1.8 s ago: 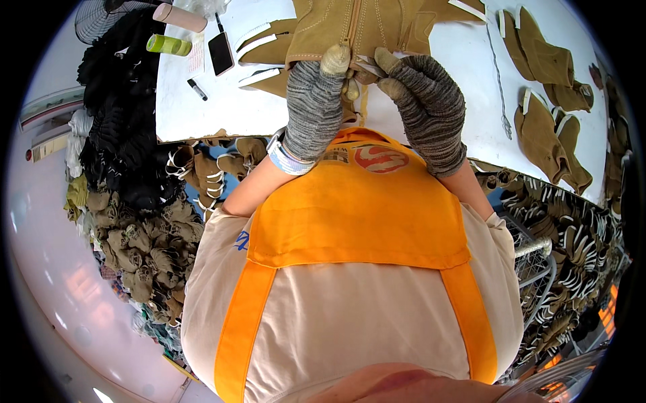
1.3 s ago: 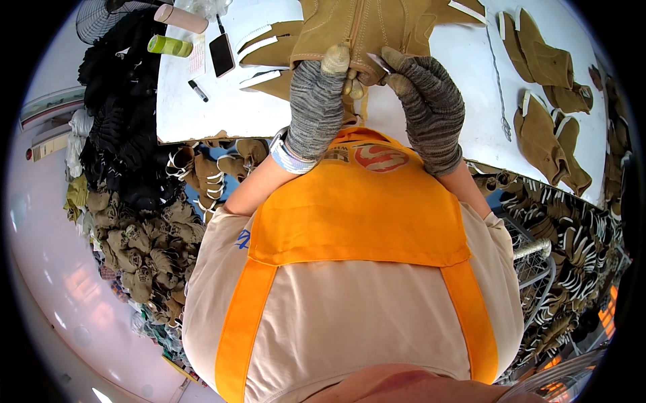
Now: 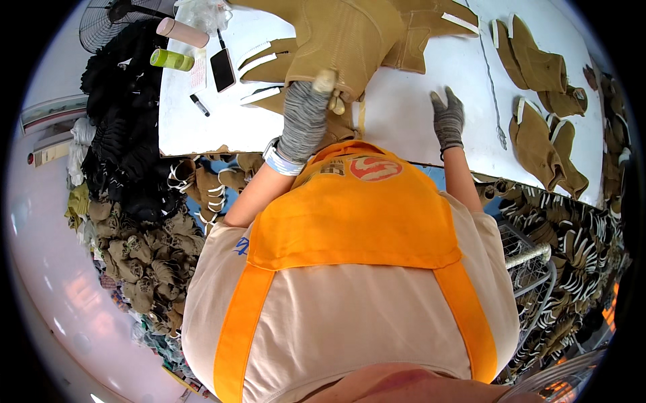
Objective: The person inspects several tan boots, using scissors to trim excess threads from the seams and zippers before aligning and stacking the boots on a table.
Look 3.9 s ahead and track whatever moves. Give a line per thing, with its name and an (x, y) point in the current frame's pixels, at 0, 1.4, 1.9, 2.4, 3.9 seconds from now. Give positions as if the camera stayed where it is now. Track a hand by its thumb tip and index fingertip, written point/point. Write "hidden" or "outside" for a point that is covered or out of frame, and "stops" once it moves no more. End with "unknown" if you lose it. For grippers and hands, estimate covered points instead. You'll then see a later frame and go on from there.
tan zippered boot: (343, 38) (373, 28) (302, 5) (304, 21) (317, 31)
left hand: (328, 76)/(342, 89) (199, 156)/(202, 148) (274, 92)/(284, 80) (309, 28)/(301, 24) (304, 34)/(299, 26)
right hand: (435, 96)/(444, 88) (424, 50)/(404, 42) outside (333, 30)/(343, 25) outside

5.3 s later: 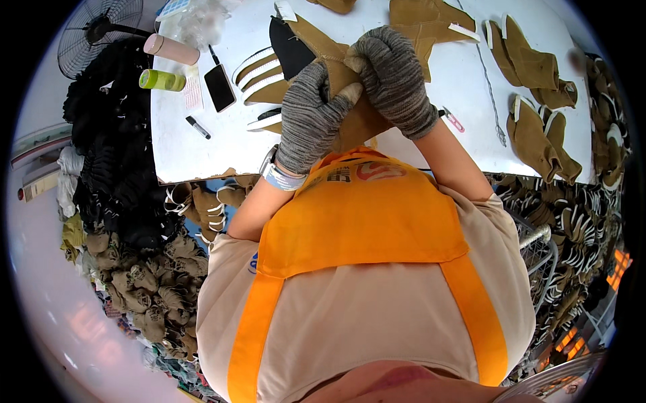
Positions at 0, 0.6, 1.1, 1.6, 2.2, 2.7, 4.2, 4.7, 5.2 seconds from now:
pink thread snips: (453, 120) (453, 120) (453, 120) (454, 115) (359, 70) (355, 78) (357, 74) (431, 97) (454, 108)
tan zippered boot: (341, 81) (336, 74) (343, 88) (340, 87) (342, 91) (343, 105) (353, 113) (359, 97) (336, 67)
left hand: (355, 91)/(342, 73) (344, 94)/(331, 84) (332, 90)/(322, 82) (325, 92)/(315, 82) (334, 85)/(334, 78) (337, 96)/(343, 82) (342, 97)/(348, 89) (334, 90)/(335, 79) (289, 70)/(289, 52)
right hand: (357, 62)/(355, 52) (348, 75)/(347, 61) (379, 75)/(383, 67) (453, 118)/(459, 115) (357, 79)/(351, 53) (359, 90)/(345, 64) (368, 85)/(352, 66) (399, 64)/(393, 42) (453, 107)/(462, 104)

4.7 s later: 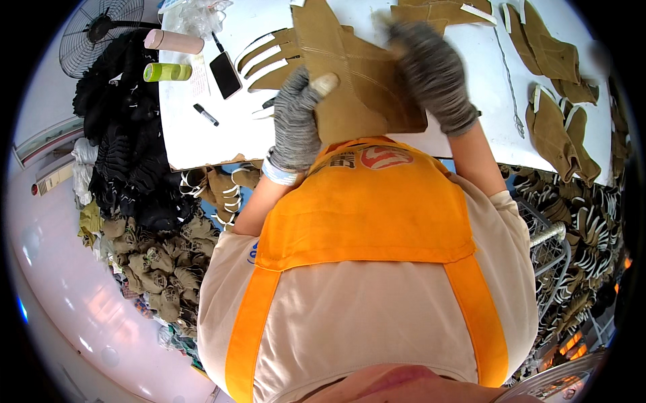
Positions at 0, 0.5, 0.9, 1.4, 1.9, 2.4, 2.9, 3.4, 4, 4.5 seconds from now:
pink thread snips: (441, 83) (471, 94) stops
tan zippered boot: (358, 86) (332, 55) (348, 58) (348, 29) (339, 30) (301, 19) (300, 20) (310, 56) (303, 55) outside
left hand: (328, 79)/(333, 67) (280, 61)/(283, 40) (289, 64)/(305, 41) (279, 82)/(289, 74) (287, 52)/(314, 41) (302, 56)/(325, 45) (318, 65)/(328, 56) (311, 58)/(317, 38) (290, 9)/outside outside
right hand: (403, 48)/(395, 25) (470, 94)/(479, 91) (372, 83)/(367, 54) (389, 9)/(376, 3) outside (330, 80)/(341, 51) (332, 59)/(345, 52) (351, 35)/(359, 26) (335, 116)/(327, 94) outside

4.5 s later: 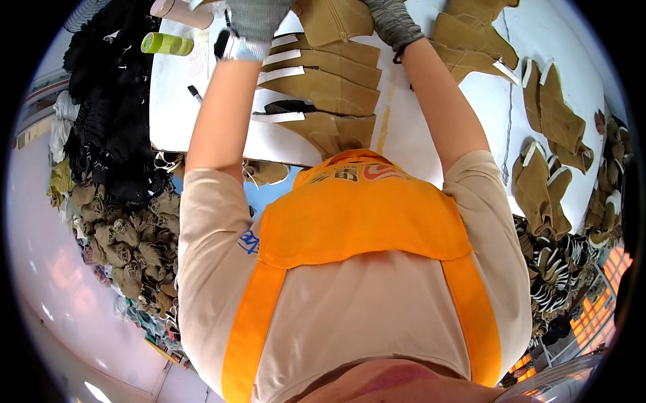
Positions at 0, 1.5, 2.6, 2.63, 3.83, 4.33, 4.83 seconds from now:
tan zippered boot: (331, 18) (354, 35) (360, 38) stops
left hand: outside (351, 26)/(344, 20) (346, 33)/(341, 24) (345, 33)/(340, 24) outside outside outside
right hand: outside (357, 25)/(367, 40) outside outside outside (527, 12)/(516, 4) (467, 42)/(479, 29)

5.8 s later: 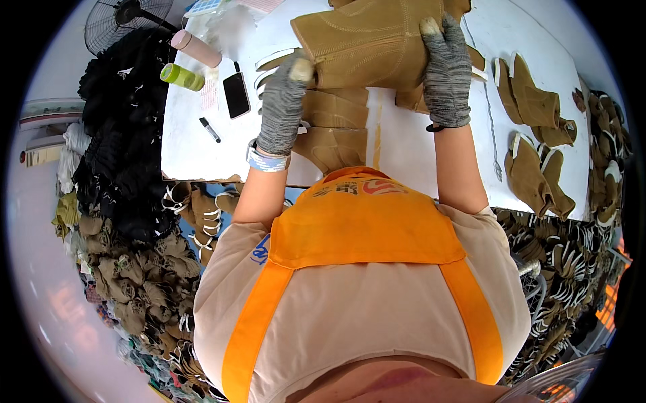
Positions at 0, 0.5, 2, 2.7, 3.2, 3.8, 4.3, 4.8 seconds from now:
pink thread snips: hidden hidden (467, 106) (394, 88) (389, 112) (378, 106) (429, 136) (444, 146)
tan zippered boot: (371, 45) (374, 44) (376, 149) (377, 155) (379, 166) (378, 168) (369, 155) (364, 152)
left hand: (310, 64)/(315, 60) (352, 84)/(338, 65) (340, 87)/(343, 83) (338, 95)/(342, 91) (345, 95)/(351, 95) (340, 99)/(351, 94) (346, 123)/(342, 101) (347, 132)/(345, 109)
right hand: (426, 23)/(427, 16) (368, 70)/(367, 49) (474, 104)/(473, 105) (390, 105)/(379, 80) (383, 123)/(379, 94) (379, 114)/(369, 89) (399, 113)/(395, 96) (450, 149)/(446, 155)

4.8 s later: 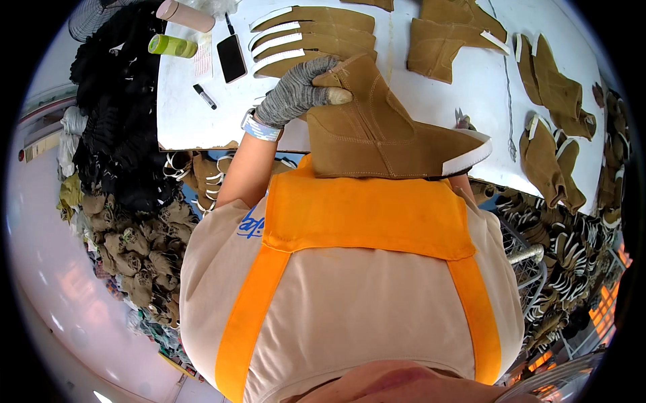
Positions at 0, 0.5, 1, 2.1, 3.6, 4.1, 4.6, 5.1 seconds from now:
tan zippered boot: (371, 128) (378, 132) (357, 95) (307, 59) stops
tan zippered boot: hidden outside outside outside (465, 12) (516, 52) (481, 7) outside
tan zippered boot: (371, 4) (371, 4) (371, 4) (371, 4) (371, 4) outside outside outside
left hand: (352, 98)/(351, 71) (363, 104)/(356, 84) (320, 88)/(305, 58) (380, 7)/outside (433, 96)/(448, 57) outside outside outside
right hand: (465, 121)/(460, 127) (460, 124)/(466, 118) (489, 102)/(491, 102) (379, 10)/outside (480, 1)/outside (527, 49)/(510, 32) (511, 32)/(498, 20) outside

